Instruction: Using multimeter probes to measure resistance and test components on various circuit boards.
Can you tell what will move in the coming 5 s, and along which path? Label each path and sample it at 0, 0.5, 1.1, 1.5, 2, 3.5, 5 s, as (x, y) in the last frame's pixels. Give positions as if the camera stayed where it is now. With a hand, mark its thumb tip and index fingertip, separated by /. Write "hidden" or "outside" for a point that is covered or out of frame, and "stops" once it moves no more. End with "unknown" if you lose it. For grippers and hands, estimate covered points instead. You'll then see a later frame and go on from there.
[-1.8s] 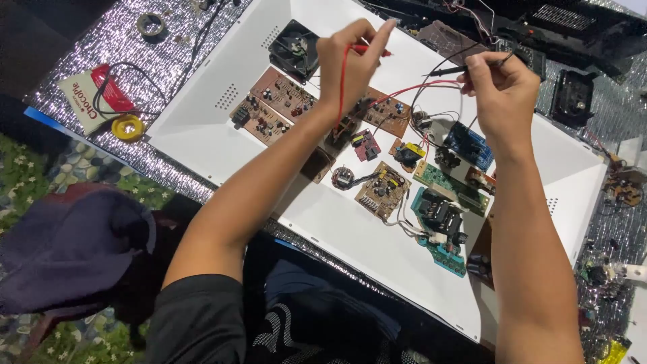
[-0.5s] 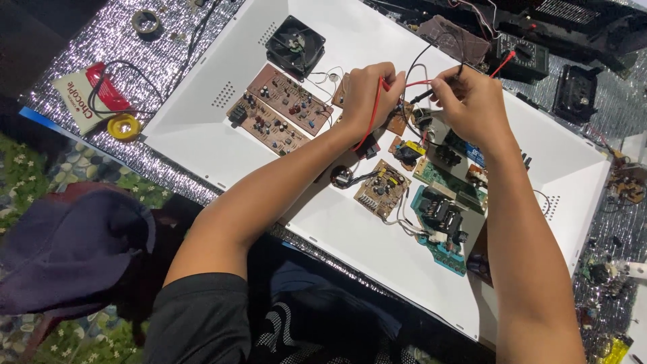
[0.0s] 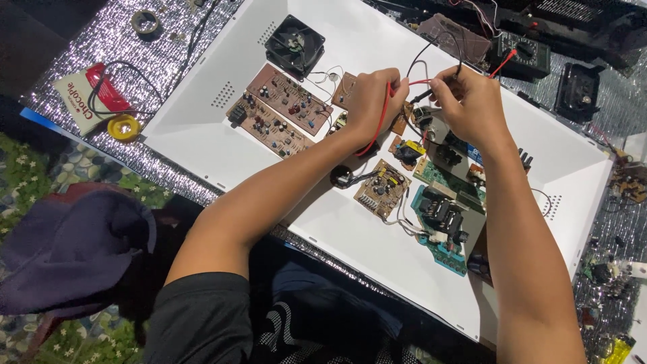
red multimeter probe: (390, 91) (391, 92) (392, 94) (395, 95) (387, 87) (369, 72) (453, 102)
black multimeter probe: (428, 93) (429, 93) (426, 91) (424, 91) (424, 85) (440, 84) (531, 123)
left hand: (407, 80)/(394, 100) (406, 81)/(393, 101) (404, 80)/(392, 100) (405, 81)/(396, 100) (398, 72)/(390, 95) (383, 57)/(379, 80) (469, 82)/(460, 109)
right hand: (433, 82)/(432, 89) (434, 82)/(432, 89) (434, 79)/(432, 85) (429, 81)/(429, 86) (433, 74)/(429, 80) (449, 72)/(445, 78) (540, 115)/(532, 120)

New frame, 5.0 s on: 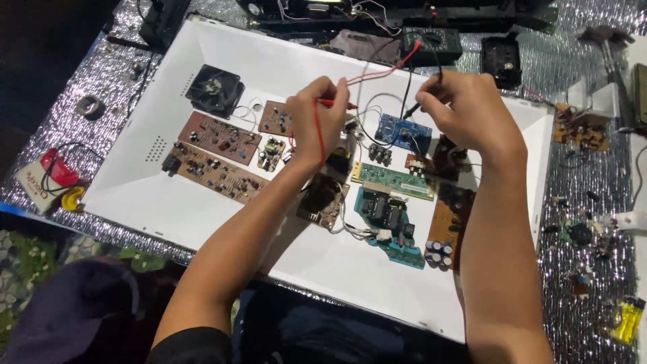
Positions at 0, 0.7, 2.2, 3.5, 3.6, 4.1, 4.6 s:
red multimeter probe: (338, 104) (331, 125) (279, 144) (268, 198) (266, 199) (269, 204) (271, 201)
black multimeter probe: (419, 104) (408, 105) (357, 131) (308, 196) stops
left hand: (345, 83)/(346, 109) (342, 103)/(339, 131) (288, 123)/(286, 151) (285, 181)/(278, 208) (285, 182)/(281, 213) (283, 192)/(285, 218) (286, 189)/(280, 214)
right hand: (421, 95)/(421, 101) (412, 95)/(412, 95) (365, 122)/(364, 114) (309, 196)/(310, 191) stops

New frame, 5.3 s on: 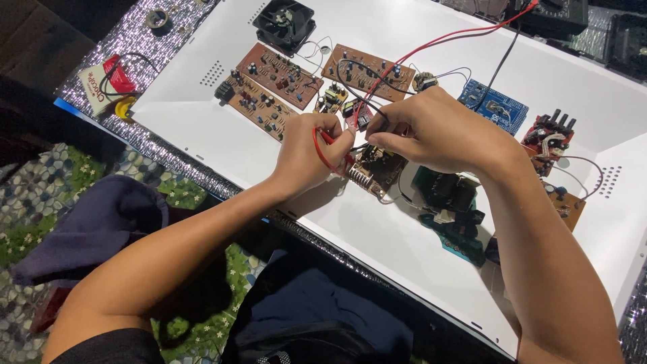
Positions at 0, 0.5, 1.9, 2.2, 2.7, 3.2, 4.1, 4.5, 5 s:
red multimeter probe: (330, 140) (330, 138) (336, 132) (337, 129) (332, 130) (331, 129) (334, 120) (341, 110) (346, 115)
black multimeter probe: (369, 143) (369, 142) (369, 144) (370, 142) (374, 139) (375, 136) (381, 130) (388, 127) (388, 129)
left hand: (349, 131)/(337, 156) (352, 125)/(337, 154) (358, 122)/(343, 147) (359, 119)/(343, 141) (356, 117)/(335, 144) (353, 118)/(333, 144) (358, 108)/(342, 139) (354, 100)/(341, 123) (362, 103)/(350, 128)
right hand: (373, 142)/(373, 142) (372, 142)/(375, 142) (374, 144)/(380, 145) (375, 143)/(381, 145) (377, 132)/(376, 128) (378, 131)/(375, 128) (390, 120)/(386, 122) (392, 119)/(394, 124) (396, 117)/(395, 120)

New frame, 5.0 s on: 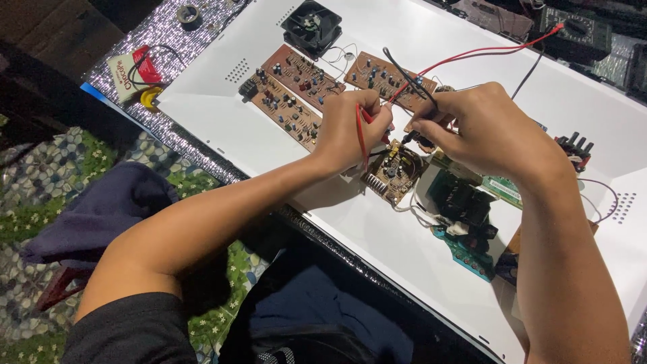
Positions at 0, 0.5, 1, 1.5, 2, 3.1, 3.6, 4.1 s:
red multimeter probe: (369, 119) (371, 124) (373, 129) (376, 140) stops
black multimeter probe: (409, 136) (408, 141) (410, 146) stops
left hand: (386, 109)/(372, 133) (390, 113)/(375, 138) (395, 117)/(378, 143) (398, 129)/(384, 153) stops
right hand: (418, 125)/(417, 128) (414, 128)/(423, 136) (414, 139)/(412, 140) stops

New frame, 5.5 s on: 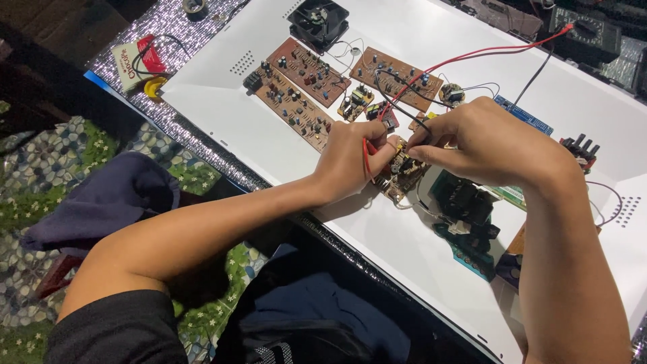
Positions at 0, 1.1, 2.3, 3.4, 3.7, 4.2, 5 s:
red multimeter probe: (372, 150) (371, 153) (373, 153) (375, 155) (373, 155) (379, 156) (383, 166)
black multimeter probe: (412, 145) (414, 146) (415, 146) (419, 152) stops
left hand: (397, 136)/(379, 161) (399, 141)/(375, 165) (402, 142)/(381, 166) (406, 146)/(387, 168) (406, 147)/(383, 168) (407, 149)/(392, 171) (408, 154)/(394, 172)
right hand: (417, 154)/(416, 154) (417, 156)/(417, 158) (423, 155)/(414, 156) (414, 167)/(422, 169) (415, 165)/(427, 171) stops

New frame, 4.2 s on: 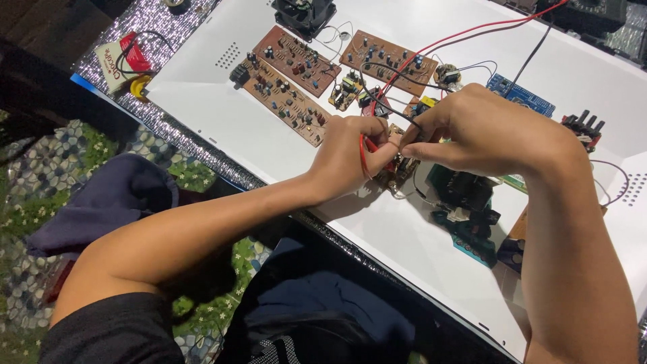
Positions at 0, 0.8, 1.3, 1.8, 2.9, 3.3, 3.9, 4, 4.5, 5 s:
red multimeter probe: (371, 146) (375, 155) (378, 157) (381, 161) (386, 170) (385, 170) stops
left hand: (399, 137)/(385, 160) (401, 142)/(387, 162) (404, 144)/(394, 162) (405, 147)/(399, 160) (398, 157)/(387, 172) (399, 158)/(392, 172) (406, 159)/(390, 169) (407, 158)/(391, 168) (405, 157)/(388, 170) (401, 160)/(385, 170)

